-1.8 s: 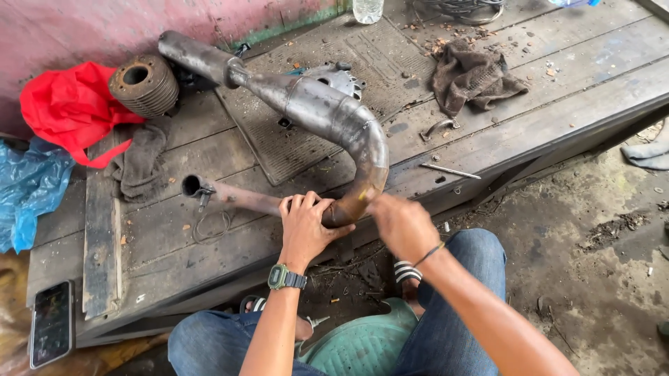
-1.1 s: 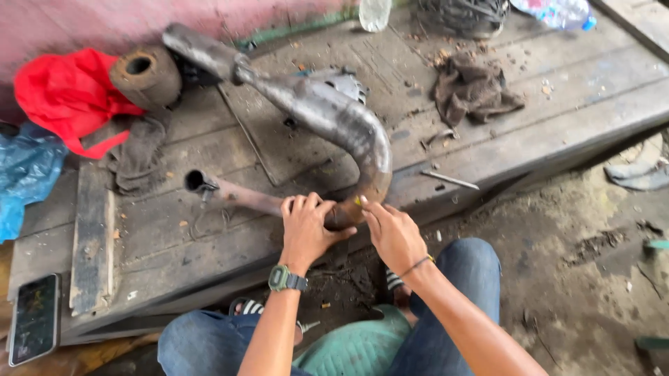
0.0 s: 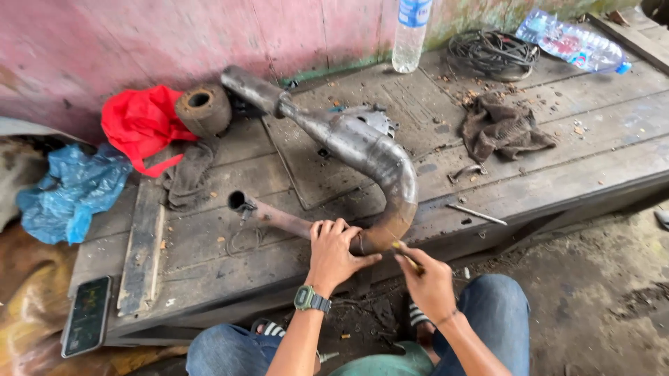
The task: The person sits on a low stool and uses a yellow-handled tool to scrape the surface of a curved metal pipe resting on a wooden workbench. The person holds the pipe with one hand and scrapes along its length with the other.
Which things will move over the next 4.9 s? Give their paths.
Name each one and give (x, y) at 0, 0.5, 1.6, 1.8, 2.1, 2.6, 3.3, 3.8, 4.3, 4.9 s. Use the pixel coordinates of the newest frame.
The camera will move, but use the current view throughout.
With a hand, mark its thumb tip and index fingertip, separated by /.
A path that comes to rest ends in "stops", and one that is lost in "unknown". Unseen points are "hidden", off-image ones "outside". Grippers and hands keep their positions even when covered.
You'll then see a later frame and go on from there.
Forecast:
yellow-handled scraping tool: (408, 258) (440, 263) (431, 263) (433, 262) (427, 263) (419, 263) (416, 265) (408, 268) (420, 253) (415, 243)
left hand: (385, 257)/(360, 231) (404, 239)/(396, 201) (417, 226)/(422, 197) (401, 239)/(415, 218) (379, 261)/(393, 244) (413, 216)/(419, 186) (396, 234)/(369, 212) (409, 218)/(376, 213) (387, 247)/(359, 224) (386, 248)/(359, 225)
right hand: (398, 260)/(397, 250) (433, 262)/(433, 259) (425, 261)/(428, 256) (428, 261)/(430, 256) (422, 263)/(426, 258) (413, 264)/(420, 258) (410, 266)/(414, 261) (403, 268)/(406, 274) (416, 255)/(423, 246) (408, 244)/(411, 233)

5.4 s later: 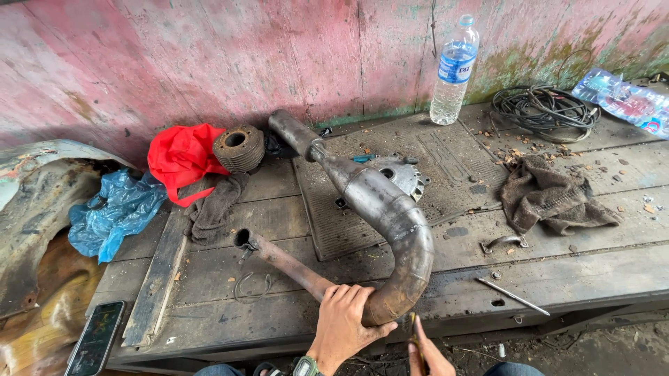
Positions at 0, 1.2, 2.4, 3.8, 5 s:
curved metal exhaust pipe: (386, 206) (394, 214) (395, 220) (390, 216) (384, 212)
yellow-handled scraping tool: (415, 330) (419, 317) (442, 275) (441, 279) (412, 308)
left hand: (399, 325)/(372, 292) (384, 299)/(372, 299) (379, 298)/(372, 298) (378, 299)/(371, 298) (386, 330)/(370, 296)
right hand: (410, 346)/(418, 319) (414, 336)/(421, 310) (440, 293)/(443, 268) (435, 297)/(437, 270) (412, 328)/(410, 303)

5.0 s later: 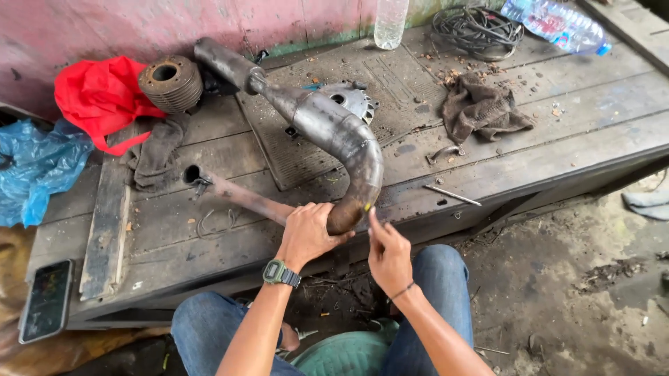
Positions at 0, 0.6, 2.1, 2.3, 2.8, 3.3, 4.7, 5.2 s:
yellow-handled scraping tool: (371, 214) (371, 200) (331, 233) (353, 216) (363, 215) (371, 211) (384, 189) (372, 197)
left hand: (350, 236)/(333, 211) (354, 234)/(335, 209) (337, 237)/(324, 211) (318, 239)/(301, 203) (313, 236)/(295, 203) (321, 248)/(297, 207) (348, 242)/(323, 218) (346, 242)/(330, 215)
right hand: (373, 231)/(369, 210) (385, 225)/(370, 201) (352, 256)/(332, 233) (365, 236)/(352, 214) (371, 240)/(363, 213) (382, 236)/(376, 208) (397, 217)/(390, 188) (380, 220)/(377, 193)

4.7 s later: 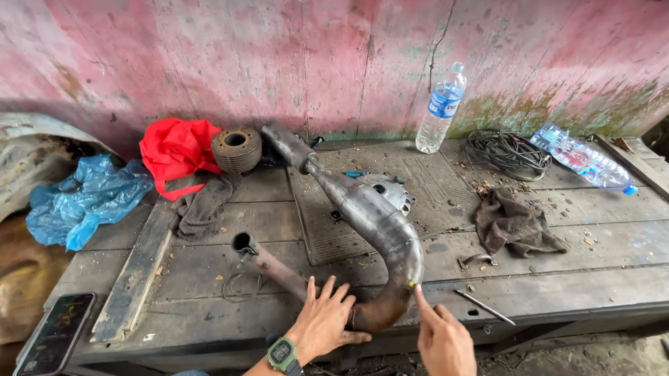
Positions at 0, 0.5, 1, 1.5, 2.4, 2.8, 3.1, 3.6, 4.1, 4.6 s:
yellow-handled scraping tool: (414, 287) (401, 293) (429, 295) (412, 298) (409, 305) (413, 302) (413, 308) (439, 291) (410, 313) (427, 300)
left hand: (373, 340)/(348, 306) (372, 340)/(355, 303) (373, 337)/(355, 302) (376, 337)/(362, 304) (379, 335)/(362, 311) stops
right hand: (425, 320)/(421, 287) (407, 320)/(407, 290) (428, 299)/(444, 307) (399, 308)/(414, 300) (398, 317)/(405, 301) (404, 312)/(409, 300) (401, 322)/(413, 307) (430, 300)/(442, 286) (396, 325)/(414, 313) (417, 312)/(434, 306)

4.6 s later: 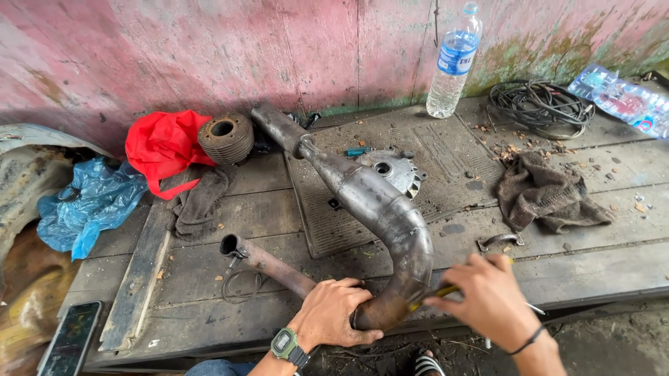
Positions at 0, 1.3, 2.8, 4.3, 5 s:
yellow-handled scraping tool: (437, 294) (433, 303) (448, 294) (414, 319) (442, 298)
right hand: (425, 307)/(446, 299) (416, 309)/(438, 303) (431, 300)/(453, 297) (395, 328)/(426, 319) (420, 307)/(451, 300)

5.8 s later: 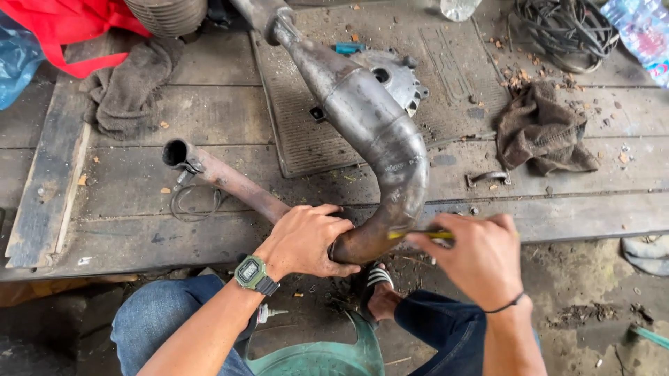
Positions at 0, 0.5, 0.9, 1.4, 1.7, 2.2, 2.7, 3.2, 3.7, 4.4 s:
yellow-handled scraping tool: (431, 235) (395, 253) (428, 236) (398, 249) (411, 238) (397, 252) (403, 249) (421, 245) (420, 249) (400, 256)
right hand: (407, 240)/(428, 237) (372, 260)/(400, 254) (406, 241)/(436, 244) (382, 254)/(407, 247) (394, 245)/(409, 233) (378, 256)/(405, 256) (385, 252)/(403, 254) (397, 247)/(416, 248) (404, 248)/(420, 257) (388, 262)/(405, 262)

